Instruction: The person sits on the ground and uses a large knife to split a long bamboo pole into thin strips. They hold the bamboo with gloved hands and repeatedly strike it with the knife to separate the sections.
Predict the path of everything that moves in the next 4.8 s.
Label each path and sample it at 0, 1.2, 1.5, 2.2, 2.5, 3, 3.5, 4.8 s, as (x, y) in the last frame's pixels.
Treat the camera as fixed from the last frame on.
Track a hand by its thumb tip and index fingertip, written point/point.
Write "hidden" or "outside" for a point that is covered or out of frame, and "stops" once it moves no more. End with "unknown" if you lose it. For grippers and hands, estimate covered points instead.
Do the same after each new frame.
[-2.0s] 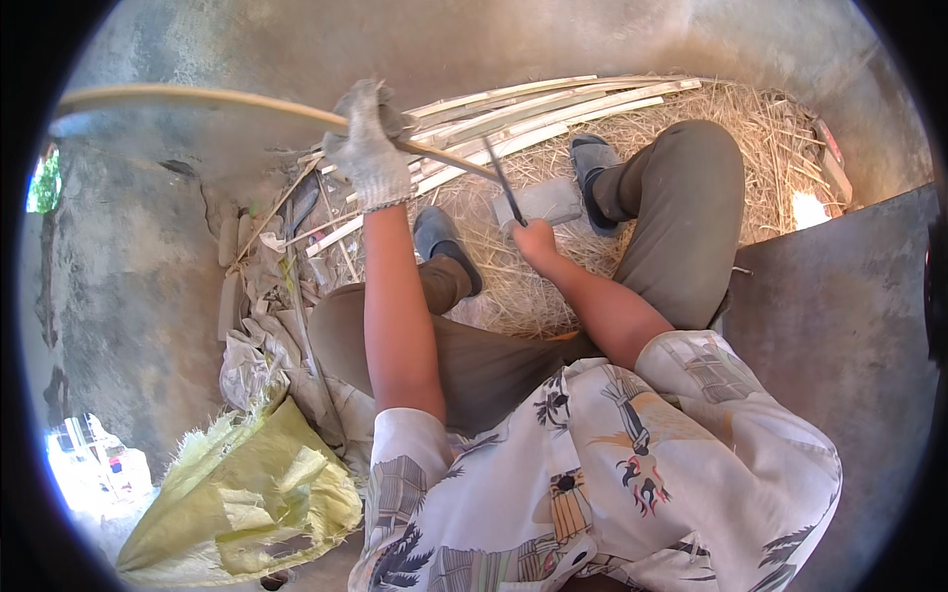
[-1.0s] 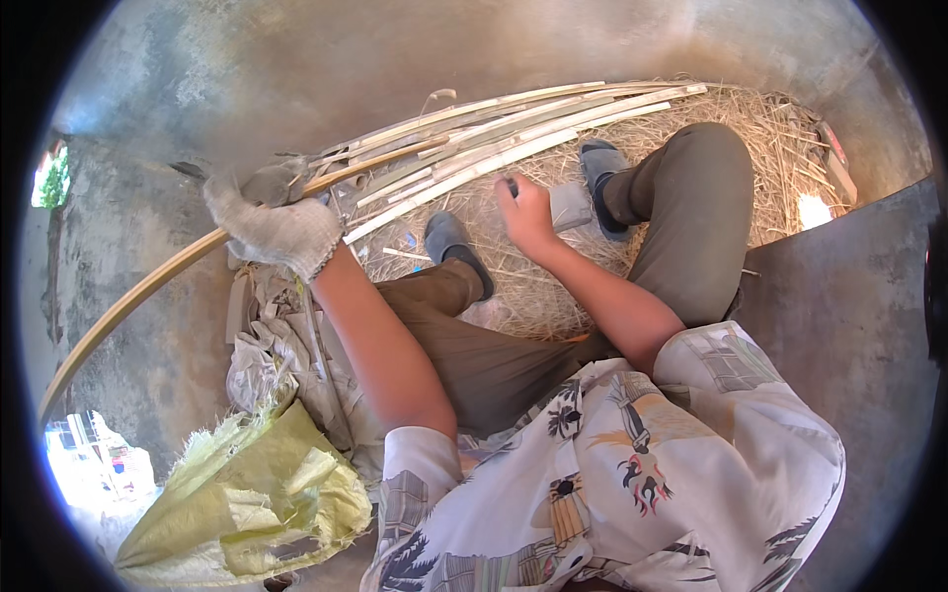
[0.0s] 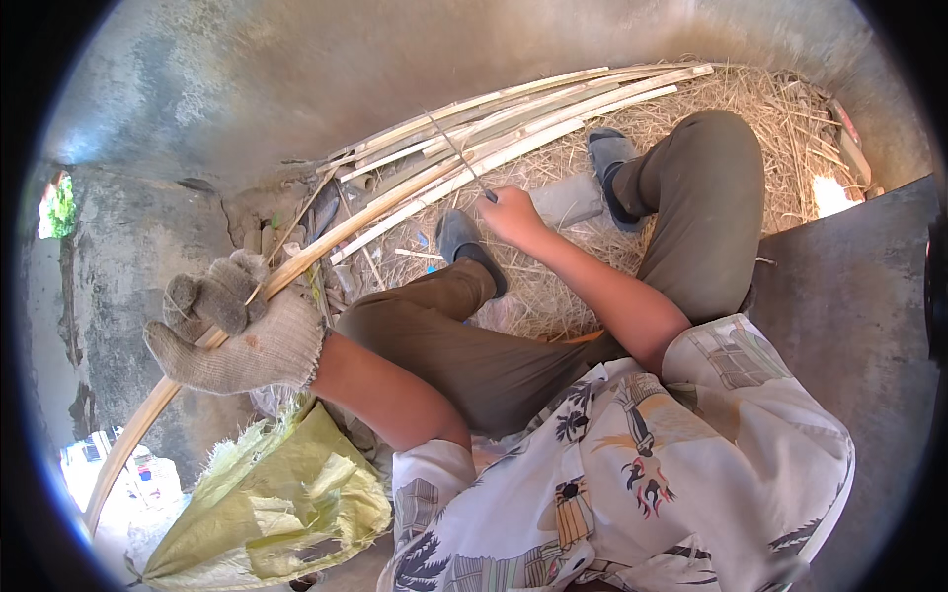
long bamboo strip: (274, 281) (331, 330) (322, 327) (319, 343) (333, 329) (342, 353) (317, 346) (226, 345)
large black knife: (465, 163) (479, 157) (460, 142) (461, 137) (470, 146) (468, 158) (453, 237) (427, 343)
left hand: (150, 334)/(183, 292) (191, 511)/(222, 446) (194, 521)/(202, 456) (220, 550)/(231, 503) (225, 536)/(229, 479) (238, 544)/(256, 486) (250, 578)/(257, 530) (149, 514)/(153, 436)
right hand: (479, 202)/(487, 211) (489, 193)/(496, 195) (487, 187)/(493, 190) (498, 181)/(505, 179) (494, 181)/(498, 187) (502, 196)/(512, 197) (487, 238)/(490, 228) (436, 255)/(454, 248)

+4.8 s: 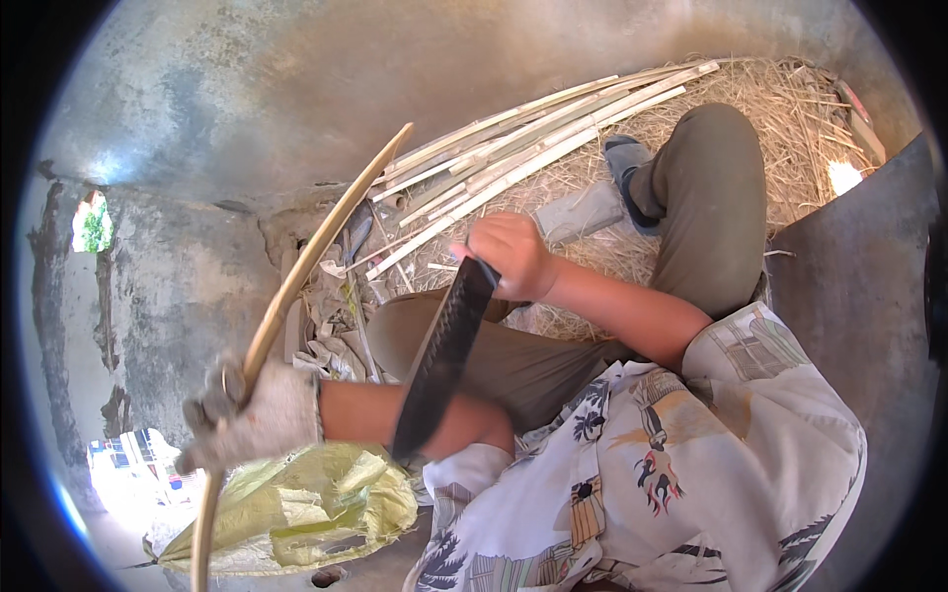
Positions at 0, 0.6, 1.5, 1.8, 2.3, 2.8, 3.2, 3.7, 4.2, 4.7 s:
long bamboo strip: (264, 337) (308, 354) (296, 276) (311, 210) (315, 178) (316, 176) (314, 196) (293, 205) (311, 173) (321, 162)
large black knife: (449, 340) (517, 170) (536, 135) (539, 134) (538, 117) (481, 104) (526, 106) (543, 102) (555, 94) (573, 97)
left hand: (176, 479)/(190, 415) (219, 491)/(239, 448) (300, 222)/(324, 224) (390, 165)/(405, 177) (371, 139)/(389, 152) (354, 135)/(377, 153) (358, 149)/(371, 164) (368, 152)/(379, 163) (426, 129)/(434, 139) (429, 122)/(423, 130)
right hand: (455, 260)/(471, 253) (514, 189)/(521, 202) (527, 168)/(533, 188) (524, 163)/(533, 176) (522, 152)/(532, 164) (495, 161)/(509, 182) (527, 161)/(538, 182) (528, 149)/(545, 168) (538, 128)/(559, 145) (558, 135)/(574, 149)

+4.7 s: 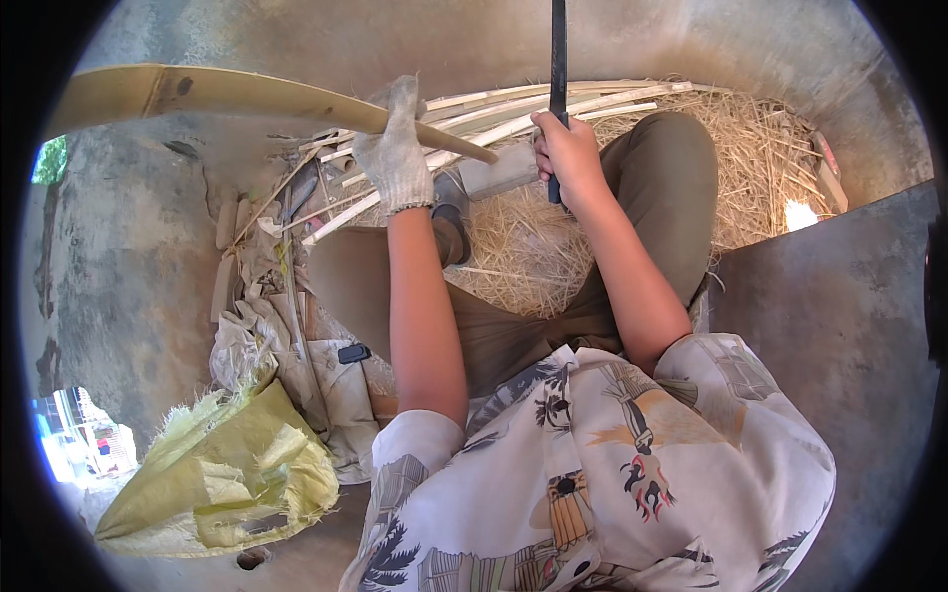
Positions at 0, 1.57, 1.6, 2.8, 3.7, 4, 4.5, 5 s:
long bamboo strip: (289, 99) (268, 125) (267, 124) (264, 130) (305, 232) (288, 240) (354, 277) (272, 144)
large black knife: (558, 86) (470, 171) (471, 168) (492, 188) (502, 171) (459, 142) (526, 134) (539, 145)
left hand: (410, 78)/(400, 86) (261, 91)/(313, 90) (256, 93)/(309, 91) (261, 108)/(309, 98) (120, 415)/(173, 329) (120, 435)/(142, 373) (164, 534)/(188, 503) (281, 108)/(331, 113)
right hand: (534, 118)/(546, 135) (472, 199)/(488, 212) (473, 198)/(491, 210) (490, 213)/(508, 214) (498, 189)/(506, 199) (484, 181)/(491, 181) (516, 175)/(515, 184) (529, 161)/(533, 170)

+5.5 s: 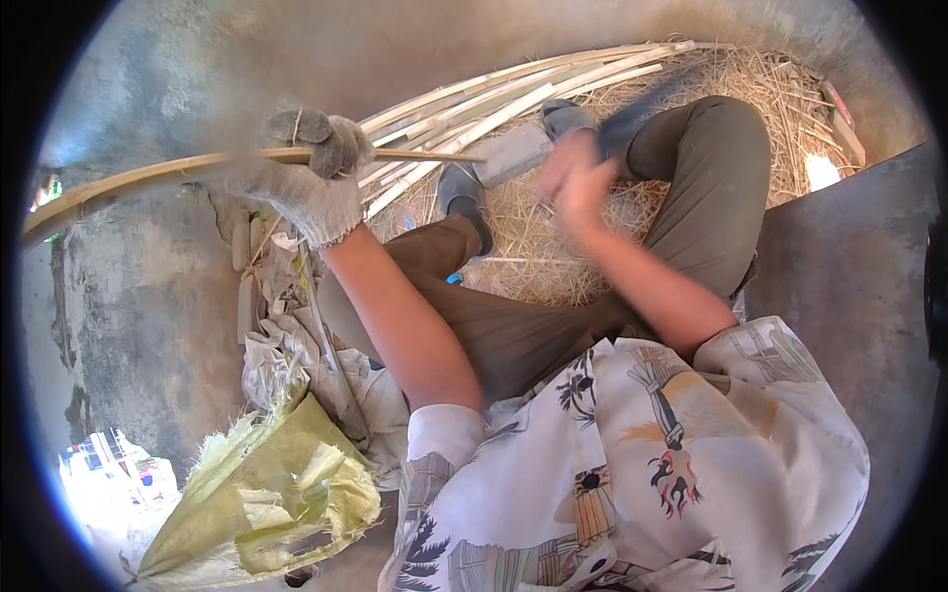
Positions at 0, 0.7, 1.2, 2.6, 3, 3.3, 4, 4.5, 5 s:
long bamboo strip: (252, 157) (244, 164) (259, 180) (225, 162) (226, 171) (226, 177) (225, 177) (226, 184) (235, 178)
large black knife: (630, 118) (488, 210) (589, 116) (420, 110) (417, 126) (416, 132) (418, 137) (416, 140) (553, 107)
left hand: (219, 200)/(318, 136) (210, 215)/(302, 147) (206, 228)/(290, 152) (352, 101)/(353, 95) (349, 120)/(338, 103) (347, 127)/(341, 105) (350, 145)/(355, 102) (376, 152)/(378, 101) (268, 165)/(343, 142)
right hand: (560, 149)/(561, 167) (486, 211)/(494, 227) (510, 163)/(521, 187) (457, 241)/(478, 245) (454, 254)/(471, 249) (454, 262)/(476, 257) (460, 267)/(506, 266) (459, 265)/(507, 266) (507, 175)/(511, 201)

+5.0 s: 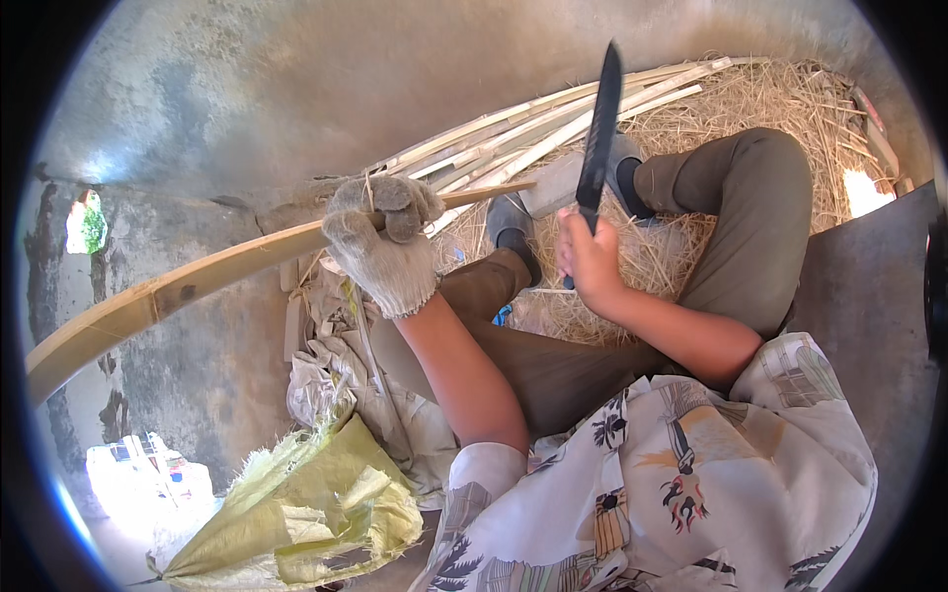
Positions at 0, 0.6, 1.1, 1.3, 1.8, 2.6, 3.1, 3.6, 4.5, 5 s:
long bamboo strip: (289, 243) (285, 239) (301, 270) (306, 279) (293, 245) (286, 239) (286, 239) (280, 250) (313, 180) (339, 131)
large black knife: (597, 148) (557, 174) (564, 165) (516, 211) (519, 215) (535, 181) (524, 191) (522, 187) (536, 216) (543, 178)
left hand: (322, 233)/(394, 203) (289, 219)/(368, 200) (329, 270)/(407, 242) (337, 284)/(407, 248) (298, 235)/(372, 207) (290, 202)/(326, 183) (298, 199)/(315, 179) (284, 215)/(333, 196) (376, 190)/(389, 163) (417, 169)/(434, 155)
right hand: (554, 219)/(559, 245) (540, 229)/(547, 247) (538, 223)/(547, 242) (529, 251)/(544, 266) (534, 253)/(544, 272) (535, 237)/(543, 252) (534, 247)/(542, 262) (535, 239)/(544, 255) (532, 253)/(546, 262) (536, 228)/(553, 242)

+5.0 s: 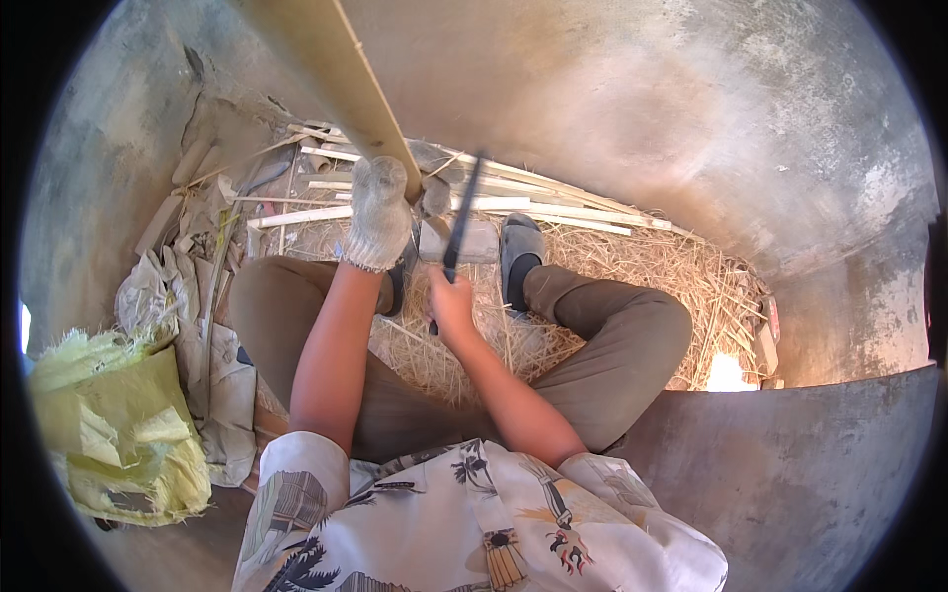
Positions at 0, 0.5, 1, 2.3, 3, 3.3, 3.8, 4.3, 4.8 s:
long bamboo strip: (344, 74) (351, 108) (374, 101) (354, 109) (343, 110) (342, 113) (350, 116) (338, 115) (349, 121)
large black knife: (459, 229) (480, 235) (504, 237) (445, 236) (526, 261) (434, 255) (436, 252) (432, 259) (431, 261)
left hand: (377, 156)/(395, 153) (363, 151)/(411, 147) (369, 153)/(417, 147) (344, 145)/(408, 161) (338, 142)/(405, 152) (329, 150)/(402, 162) (339, 144)/(404, 157) (335, 146)/(397, 160) (338, 142)/(402, 153)
right hand: (427, 268)/(434, 288) (437, 261)/(443, 285) (447, 258)/(452, 289) (426, 270)/(446, 292) (429, 275)/(440, 294) (419, 295)/(441, 304) (425, 291)/(444, 298) (417, 301)/(427, 309) (414, 310)/(432, 317)

